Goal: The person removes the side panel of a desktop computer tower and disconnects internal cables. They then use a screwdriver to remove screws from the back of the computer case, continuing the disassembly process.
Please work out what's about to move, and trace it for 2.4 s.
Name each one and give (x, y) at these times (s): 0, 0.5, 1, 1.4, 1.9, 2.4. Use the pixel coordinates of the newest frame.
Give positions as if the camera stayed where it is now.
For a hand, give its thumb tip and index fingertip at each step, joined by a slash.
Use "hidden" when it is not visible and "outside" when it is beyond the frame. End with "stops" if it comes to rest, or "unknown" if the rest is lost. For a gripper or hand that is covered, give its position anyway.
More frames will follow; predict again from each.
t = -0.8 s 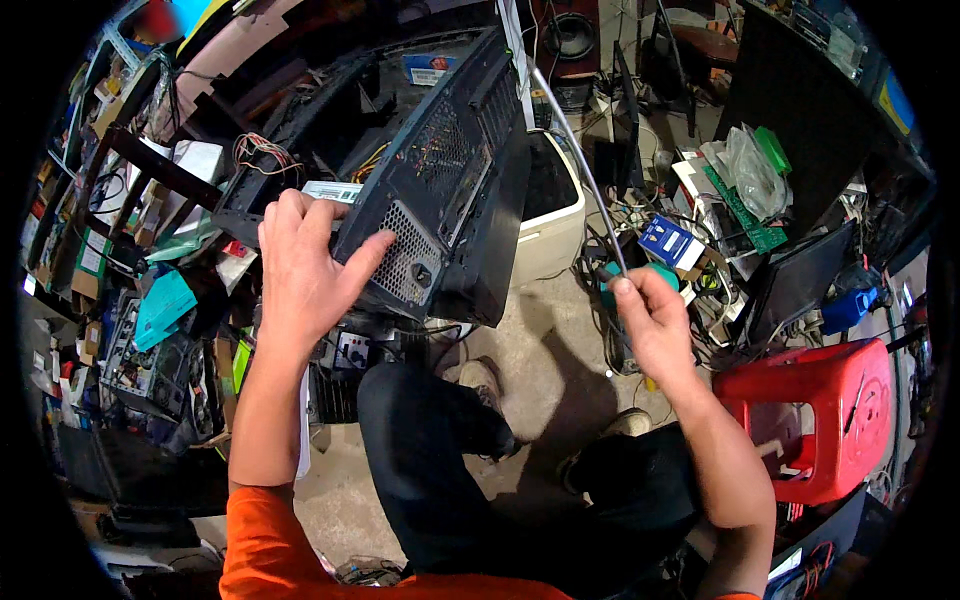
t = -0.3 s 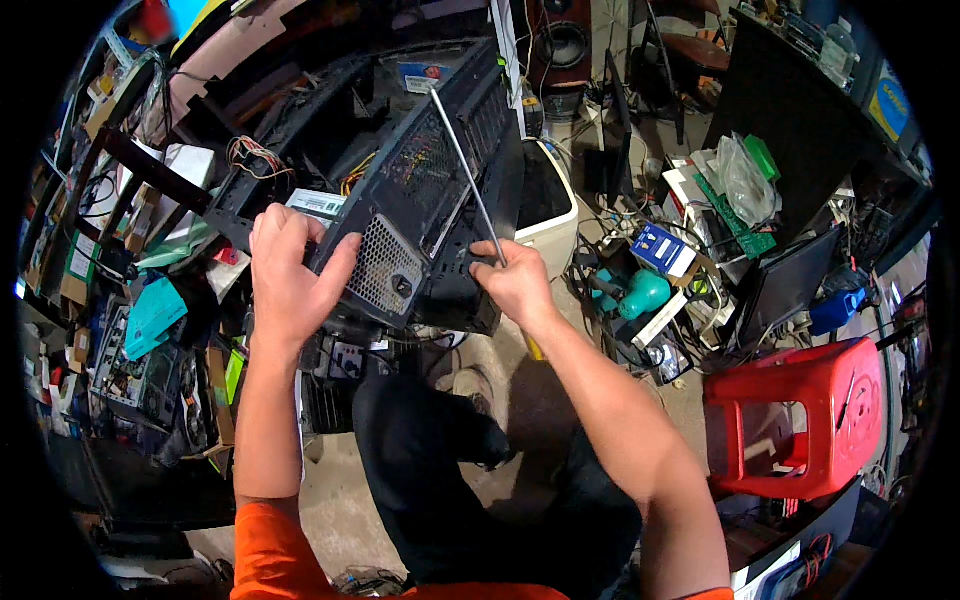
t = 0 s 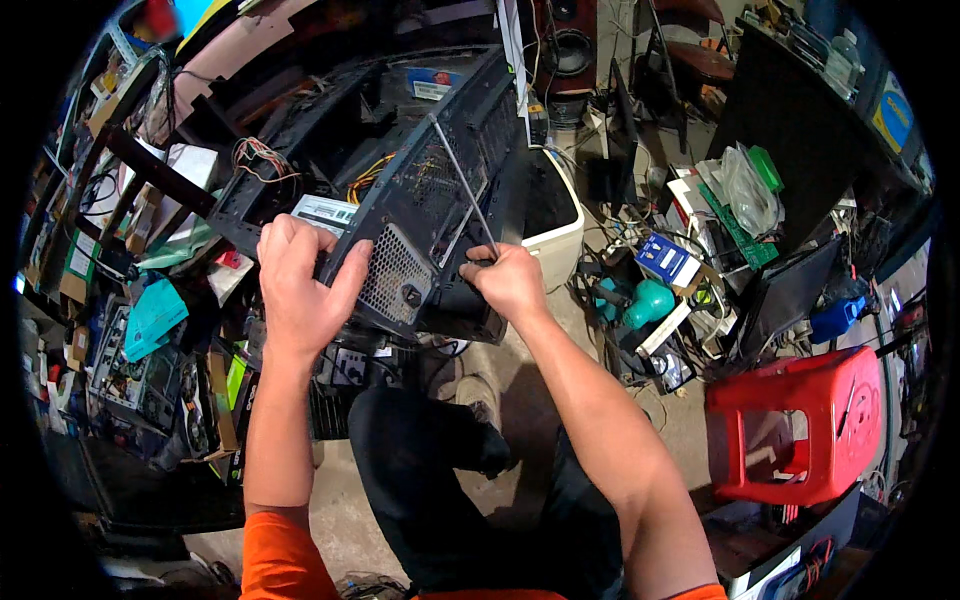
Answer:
long screwdriver with yellow handle: (486, 228) (473, 244) (516, 222) (588, 224) (595, 317) (596, 269)
left hand: (358, 248)/(327, 253) (359, 244)/(333, 250) (375, 227)/(347, 241) (473, 325)/(490, 342) (542, 309)/(561, 315) (520, 220)/(544, 240)
right hand: (470, 269)/(477, 256) (470, 265)/(473, 258) (489, 246)/(495, 252) (531, 308)/(534, 312) (603, 329)/(600, 320) (712, 321)/(722, 299)

